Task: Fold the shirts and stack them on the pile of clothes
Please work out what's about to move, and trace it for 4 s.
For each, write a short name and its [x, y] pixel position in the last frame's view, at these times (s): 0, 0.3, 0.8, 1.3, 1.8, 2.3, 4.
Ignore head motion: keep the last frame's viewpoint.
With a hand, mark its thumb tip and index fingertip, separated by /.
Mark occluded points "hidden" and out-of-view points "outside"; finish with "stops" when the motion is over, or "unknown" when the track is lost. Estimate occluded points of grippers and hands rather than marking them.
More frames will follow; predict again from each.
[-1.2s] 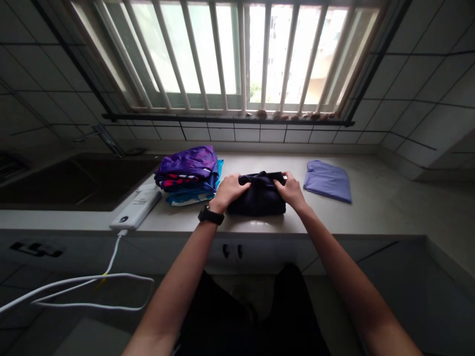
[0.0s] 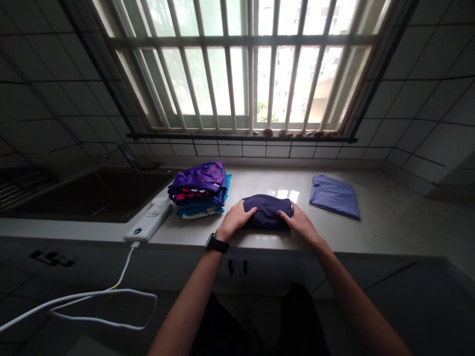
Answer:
dark navy shirt: [267, 212] [262, 215] [196, 171] [193, 175] [196, 178] stops
lavender T-shirt with white print: [335, 197] [335, 197] [335, 197] [335, 197] [335, 197] [338, 194] [277, 227]
left hand: [255, 208]/[245, 202] [260, 219]/[252, 205] [200, 177]/[187, 170] [189, 185]/[186, 177] [221, 194]/[215, 180] [255, 190]/[257, 183] [262, 215]/[262, 211]
right hand: [278, 211]/[286, 202] [275, 215]/[275, 196] [208, 163]/[205, 154] [216, 189]/[215, 182] [294, 208]/[287, 206] [311, 199]/[314, 198] [284, 182]/[284, 190]

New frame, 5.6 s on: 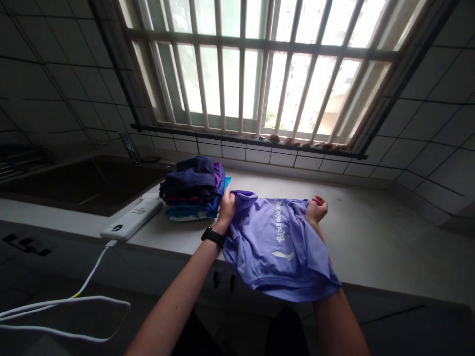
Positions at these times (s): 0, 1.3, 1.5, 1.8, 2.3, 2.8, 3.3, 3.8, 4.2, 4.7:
lavender T-shirt with white print: [276, 242] [260, 236] [266, 245] [271, 242] [277, 249] [271, 261] [271, 314] [261, 270] [268, 265] [266, 249]
left hand: [234, 192]/[237, 188] [235, 185]/[232, 186] [246, 199]/[240, 188] [242, 266]/[248, 244] [239, 229]/[236, 236] [253, 269]/[247, 277] [259, 256]/[254, 225] [258, 237]/[244, 234] [255, 224]/[241, 227] [246, 216]/[250, 212]
right hand: [307, 194]/[306, 191] [295, 214]/[293, 206] [273, 277]/[266, 250] [306, 241]/[310, 243] [276, 291]/[276, 265] [299, 239]/[291, 227] [288, 223]/[297, 245] [280, 222]/[278, 218] [285, 214]/[278, 218] [276, 225]/[274, 214]

